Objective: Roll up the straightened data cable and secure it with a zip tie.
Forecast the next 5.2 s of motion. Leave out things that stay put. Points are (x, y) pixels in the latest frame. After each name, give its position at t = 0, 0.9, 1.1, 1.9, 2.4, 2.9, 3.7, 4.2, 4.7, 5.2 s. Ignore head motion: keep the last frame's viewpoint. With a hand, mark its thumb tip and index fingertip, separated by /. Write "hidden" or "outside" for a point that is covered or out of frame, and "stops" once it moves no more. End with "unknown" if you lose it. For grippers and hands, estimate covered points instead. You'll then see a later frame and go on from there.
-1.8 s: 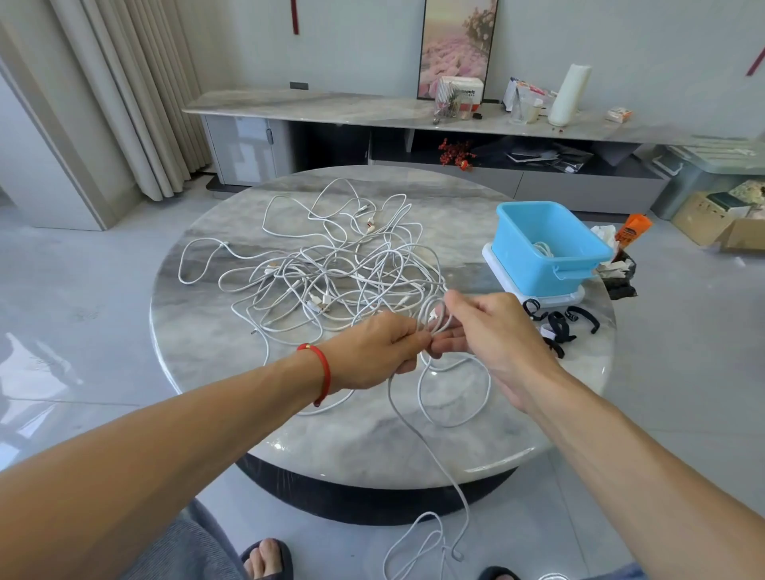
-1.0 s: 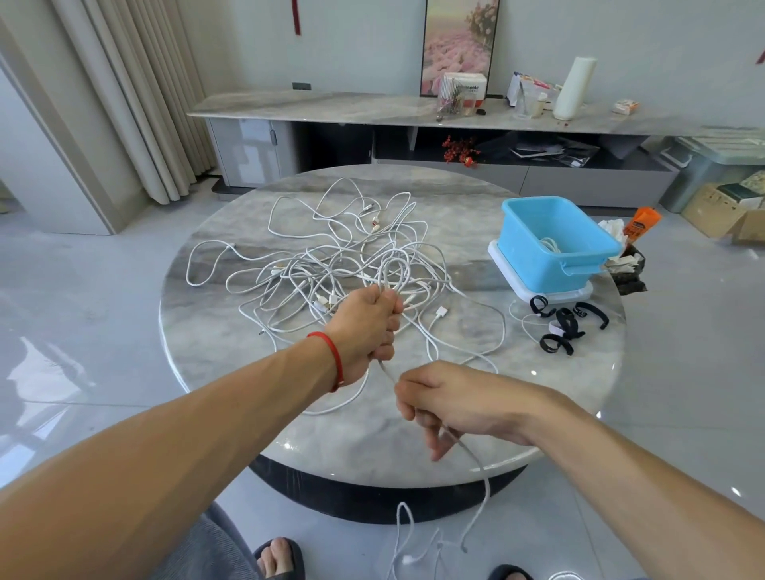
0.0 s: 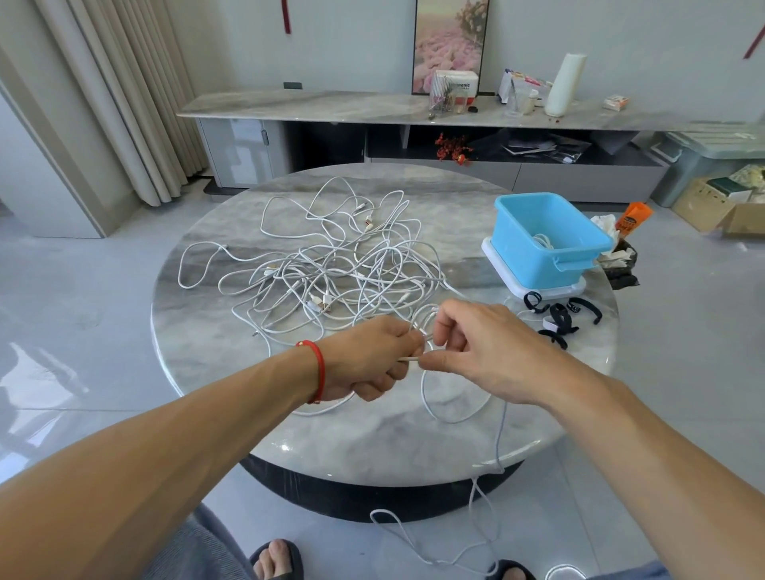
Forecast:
white data cable: (421, 335) (430, 320) (428, 319) (436, 313) (443, 313) (411, 293) (418, 346) (408, 353) (416, 313) (420, 306)
left hand: (420, 335)/(414, 353) (423, 323)/(407, 349) (417, 319)/(401, 345) (430, 313)/(414, 342) (445, 314)/(443, 347) (416, 279)/(418, 308) (421, 328)/(423, 345) (430, 309)/(410, 355) (422, 323)/(401, 343) (422, 313)/(405, 334)
right hand: (416, 358)/(441, 345) (458, 315)/(464, 323) (463, 317)/(469, 329) (463, 301)/(460, 312) (462, 288)/(468, 312) (437, 307)/(434, 321) (396, 364)/(434, 345) (414, 336)/(434, 337) (437, 339)/(449, 343) (449, 303)/(446, 301)

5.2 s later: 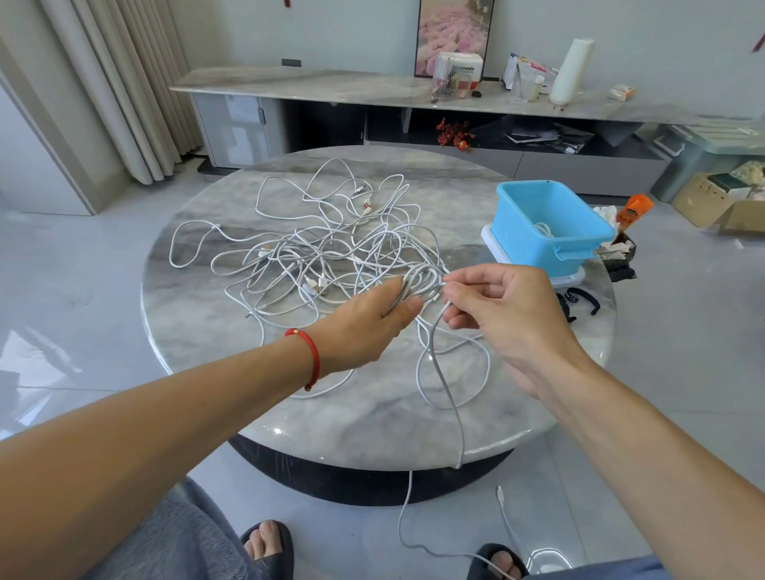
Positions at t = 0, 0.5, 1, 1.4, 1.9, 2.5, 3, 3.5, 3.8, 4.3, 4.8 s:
white data cable: (418, 289) (427, 295) (422, 292) (372, 277) (388, 275) (425, 304) (406, 296) (423, 304) (422, 305) (366, 263) (379, 259)
left hand: (421, 297)/(403, 317) (429, 303)/(425, 328) (429, 300)/(422, 320) (380, 252)/(376, 272) (396, 262)/(383, 290) (454, 332)/(419, 340) (414, 317)/(394, 321) (449, 317)/(438, 346) (436, 323)/(428, 342) (385, 252)/(377, 268) (387, 264)/(372, 284)
right hand: (448, 287)/(445, 285) (454, 276)/(450, 273) (452, 266)/(454, 270) (403, 356)/(398, 385) (411, 323)/(409, 336) (418, 314)/(458, 331) (448, 294)/(452, 300) (457, 276)/(457, 279) (453, 279)/(460, 281) (423, 349)/(423, 383) (402, 360)/(408, 375)

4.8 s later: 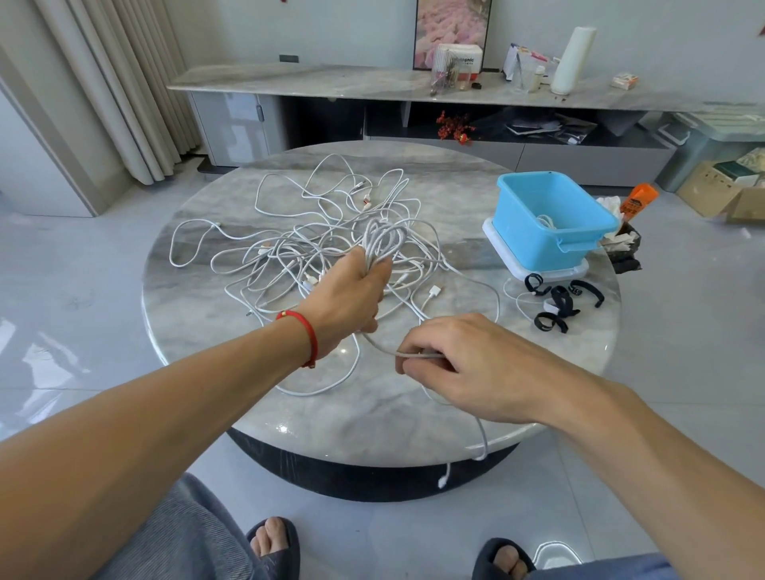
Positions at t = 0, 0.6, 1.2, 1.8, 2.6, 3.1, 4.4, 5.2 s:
white data cable: (378, 254) (414, 313) (407, 295) (424, 293) (430, 302) (365, 262) (401, 317) (435, 340)
left hand: (386, 259)/(371, 279) (454, 290)/(440, 329) (425, 306)/(402, 315) (453, 306)/(447, 322) (456, 317)/(429, 353) (391, 253)/(377, 271) (429, 338)/(400, 346) (446, 354)/(440, 356)
right hand: (402, 355)/(409, 371) (417, 306)/(442, 317) (435, 313)/(449, 320) (453, 261)/(467, 257) (451, 257)/(457, 260) (414, 352)/(405, 380) (457, 302)/(465, 310) (420, 288)/(426, 311)

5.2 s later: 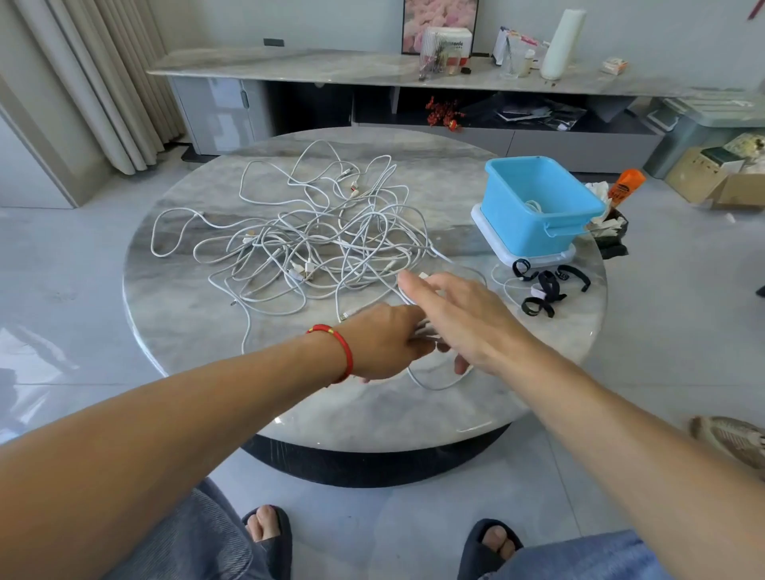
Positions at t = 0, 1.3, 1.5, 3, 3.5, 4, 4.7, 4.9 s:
white data cable: (421, 325) (439, 277) (437, 273) (420, 255) (462, 287) (478, 314) (460, 306) (461, 307)
thin white zip tie: (504, 282) (504, 282) (516, 266) (427, 278) (504, 291) (473, 275) (453, 271) (454, 272)
black cable strap: (537, 307) (509, 296) (490, 287) hidden hidden hidden hidden hidden
left hand: (432, 339)/(426, 342) (436, 288)/(412, 306) (433, 285)/(408, 305) (412, 252)/(409, 282) (448, 262)/(433, 298) (464, 296)/(475, 294) (445, 286)/(455, 285) (444, 289)/(458, 285)
right hand: (404, 273)/(411, 297) (514, 279)/(511, 292) (515, 253)/(517, 265) (429, 281)/(431, 287) (482, 293)/(476, 304) (474, 278)/(462, 266) (482, 286)/(465, 266) (483, 288)/(466, 267)

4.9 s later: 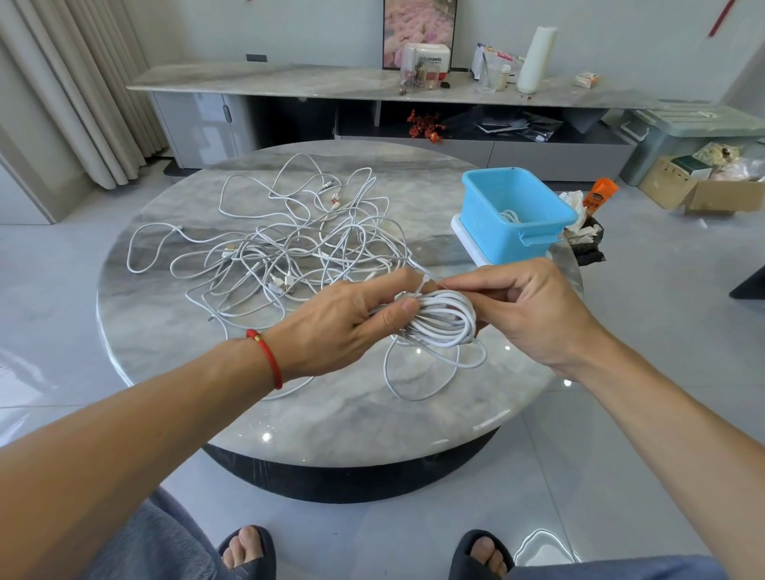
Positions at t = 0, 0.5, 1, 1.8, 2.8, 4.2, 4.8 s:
white data cable: (433, 318) (434, 316) (436, 317) (436, 319) (437, 320) (437, 320) (428, 341)
thin white zip tie: (423, 283) (425, 282) (427, 282) (428, 283) (429, 284) (429, 285) (430, 306)
left hand: (415, 301)/(430, 295) (418, 298)/(431, 296) (418, 299)/(434, 296) (418, 299)/(433, 294) (416, 301)/(439, 291) (419, 299)/(438, 291) (421, 317)/(430, 314)
right hand: (453, 299)/(437, 278) (457, 299)/(440, 276) (459, 298)/(442, 275) (459, 294)/(443, 273) (462, 296)/(444, 273) (458, 300)/(441, 275) (447, 299)/(425, 288)

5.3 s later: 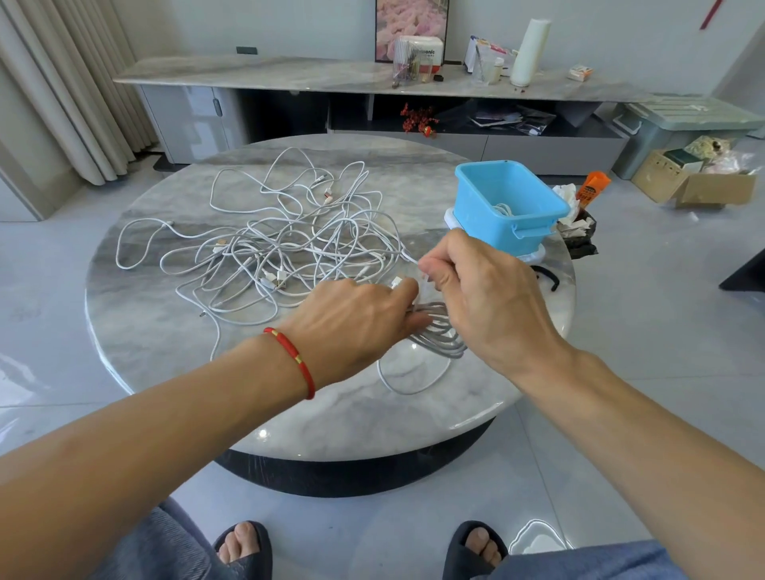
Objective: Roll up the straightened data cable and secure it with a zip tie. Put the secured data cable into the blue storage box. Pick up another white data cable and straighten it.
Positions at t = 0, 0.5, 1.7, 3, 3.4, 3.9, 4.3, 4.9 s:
white data cable: (430, 329) (457, 366) (408, 263) (518, 164) (499, 214) (501, 213) stops
thin white zip tie: (426, 285) (455, 309) (419, 275) hidden hidden hidden hidden hidden
left hand: (430, 315)/(398, 303) (449, 366)/(416, 342) (404, 291)/(383, 299) (483, 170)/(486, 171) (485, 193)/(469, 176) (483, 186)/(479, 179) (468, 188)/(473, 179) (327, 347)/(337, 327)
right hand: (429, 254)/(438, 265) (460, 252)/(454, 269) (427, 273)/(443, 305) (507, 167)/(510, 169) (485, 213)/(486, 212) (507, 218)/(500, 222) (531, 178)/(503, 191) (366, 340)/(383, 311)

